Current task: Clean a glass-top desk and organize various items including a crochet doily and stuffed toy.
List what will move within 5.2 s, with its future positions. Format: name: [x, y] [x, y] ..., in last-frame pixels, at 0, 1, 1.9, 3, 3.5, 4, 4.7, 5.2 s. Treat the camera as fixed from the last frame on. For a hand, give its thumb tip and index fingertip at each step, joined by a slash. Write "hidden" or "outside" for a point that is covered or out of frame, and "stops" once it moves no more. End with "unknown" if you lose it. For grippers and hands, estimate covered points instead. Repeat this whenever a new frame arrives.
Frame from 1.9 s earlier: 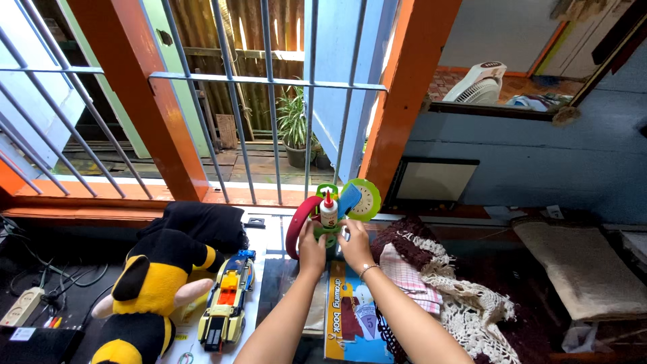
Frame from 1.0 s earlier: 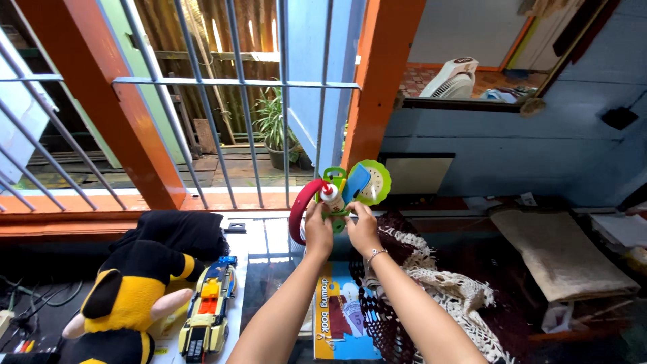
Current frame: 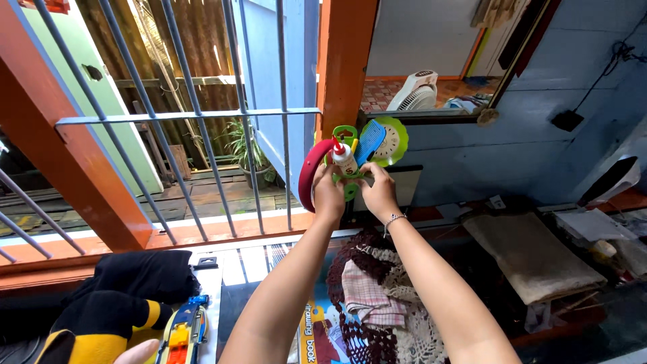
green plastic caddy with comb, mirror, glue and headband: [350, 183] [348, 175] [345, 174] [336, 176] stops
pink and white checked cloth: [371, 296] [371, 296] [371, 296] [393, 268] [408, 258] [288, 302] [284, 283] [317, 254]
left hand: [343, 181]/[339, 171] [341, 171]/[337, 165] [347, 198]/[337, 175] [340, 299]/[338, 283] [342, 294]/[344, 276] [241, 302]/[236, 290] [256, 291]/[249, 275] [264, 291]/[254, 273]
right hand: [357, 180]/[362, 171] [353, 171]/[359, 164] [346, 214]/[358, 183] [409, 262]/[405, 265] [427, 251]/[425, 249] [256, 333]/[260, 300] [260, 292]/[255, 271] [298, 251]/[300, 234]

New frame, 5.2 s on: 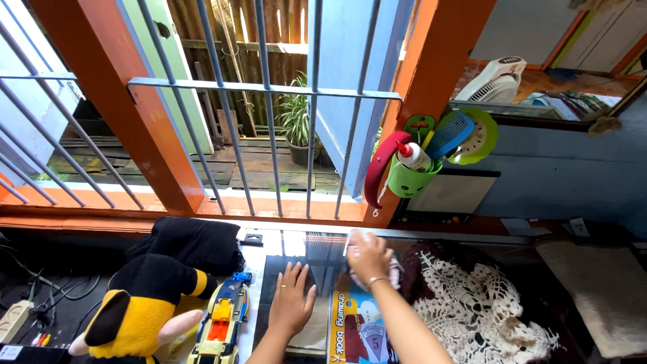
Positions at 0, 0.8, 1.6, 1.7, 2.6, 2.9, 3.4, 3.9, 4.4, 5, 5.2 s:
pink and white checked cloth: [370, 257] [337, 287] [368, 297] [339, 327] outside [402, 363] outside outside outside outside outside
left hand: [313, 288]/[304, 267] [307, 292]/[304, 270] [314, 300]/[313, 279] [312, 306]/[312, 284] [307, 338]/[310, 312] [308, 341]/[311, 317] [306, 338]/[310, 316] [326, 346]/[329, 325] outside/[351, 349] outside/[400, 345] [430, 347]/[429, 329]
right hand: [351, 250]/[354, 232] [314, 299]/[319, 267] [364, 296]/[362, 286] [333, 330]/[327, 307] outside/[313, 351] outside/[383, 336] outside outside outside outside [519, 363]/[520, 354]

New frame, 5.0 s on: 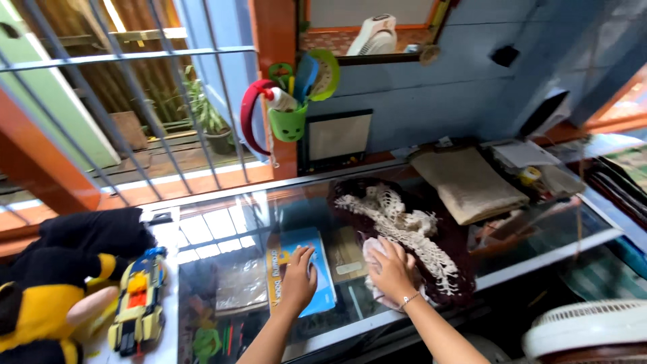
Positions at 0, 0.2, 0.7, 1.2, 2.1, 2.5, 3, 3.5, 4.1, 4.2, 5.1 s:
maroon and cream crochet doily: [402, 231] [402, 231] [402, 228] [402, 224] [384, 189] [316, 184] [273, 239] [268, 223] [263, 220] [262, 221] [265, 262]
left hand: [312, 266]/[312, 250] [338, 248]/[336, 236] [369, 228]/[363, 218] [380, 216]/[374, 213] [392, 210]/[376, 190] [333, 197]/[311, 180] [223, 251]/[209, 244] [192, 226]/[167, 222] [249, 264]/[247, 263] [242, 260]/[241, 260] [237, 268]/[232, 257]
right hand: [373, 265]/[370, 247] [397, 236]/[398, 229] [452, 238]/[462, 230] [443, 228]/[454, 229] [400, 188]/[394, 178] [331, 181]/[324, 169] [294, 204]/[298, 194] [329, 183]/[332, 175] [280, 264]/[281, 258] [278, 255]/[280, 253] [273, 267]/[275, 259]

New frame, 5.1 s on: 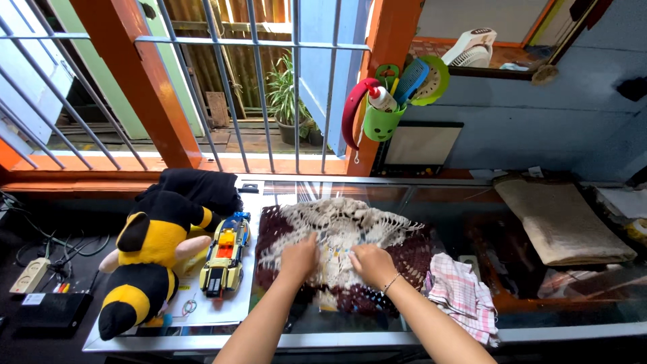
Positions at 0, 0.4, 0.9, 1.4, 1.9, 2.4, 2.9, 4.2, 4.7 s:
maroon and cream crochet doily: [341, 251] [340, 266] [336, 274] [334, 260] [333, 249] [336, 252] [337, 238] [335, 239] [340, 249]
left hand: [316, 249]/[312, 238] [312, 232]/[308, 213] [307, 231]/[300, 226] [299, 206]/[293, 204] [307, 229]/[294, 213] [329, 226]/[317, 206] [316, 217]/[301, 201] [290, 228]/[285, 210] [256, 242]/[251, 227]
right hand: [351, 257]/[353, 250] [362, 224]/[360, 215] [355, 227]/[359, 224] [364, 206]/[369, 201] [349, 237]/[349, 216] [371, 214]/[370, 203] [361, 208]/[372, 194] [322, 235]/[330, 212] [299, 263]/[304, 237]

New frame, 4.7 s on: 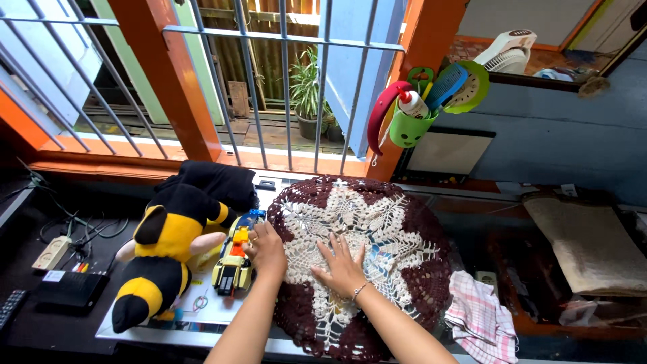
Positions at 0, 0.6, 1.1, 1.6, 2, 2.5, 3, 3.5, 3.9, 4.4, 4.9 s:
pink and white checked cloth: [480, 315] [480, 315] [480, 315] [480, 315] [477, 310] [472, 304] [469, 320] [421, 292] [509, 314] [456, 291] [428, 263]
maroon and cream crochet doily: [356, 260] [356, 266] [349, 263] [344, 260] [344, 260] [335, 259] [324, 250] [331, 252] stops
left hand: [271, 243]/[267, 227] [280, 236]/[269, 205] [312, 258]/[312, 241] [347, 265]/[345, 244] [410, 307]/[416, 294] [410, 296]/[410, 288] [383, 275]/[384, 272] [383, 275]/[387, 271] [392, 280]/[395, 277] stops
right hand: [312, 269]/[319, 242] [312, 270]/[318, 244] [300, 310]/[310, 269] [359, 281]/[369, 257] [450, 294]/[475, 279] [473, 308]/[482, 298] [455, 314]/[462, 299] [413, 296]/[416, 274] [506, 308]/[519, 295] [461, 296]/[457, 274] [434, 272]/[422, 248]

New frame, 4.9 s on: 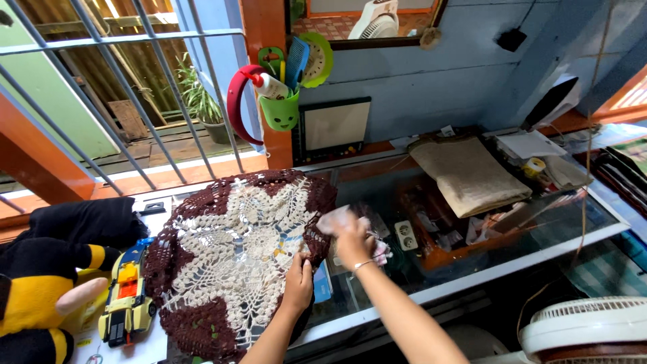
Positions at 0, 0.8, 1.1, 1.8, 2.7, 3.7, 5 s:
pink and white checked cloth: [352, 232] [430, 243] [431, 244] [429, 243] [452, 258] [368, 222] [415, 204]
maroon and cream crochet doily: [241, 255] [258, 252] [263, 253] [251, 247] stops
left hand: [307, 261]/[308, 256] [335, 275]/[342, 267] [333, 319]/[325, 303] [343, 275]/[339, 254] [347, 288]/[343, 263] [343, 240]/[342, 222] [341, 213]/[334, 191]
right hand: [344, 240]/[328, 221] [417, 239]/[414, 218] [416, 240]/[416, 219] [412, 242]/[412, 220] [432, 252]/[431, 235] [358, 230]/[351, 216] [404, 207]/[407, 195]

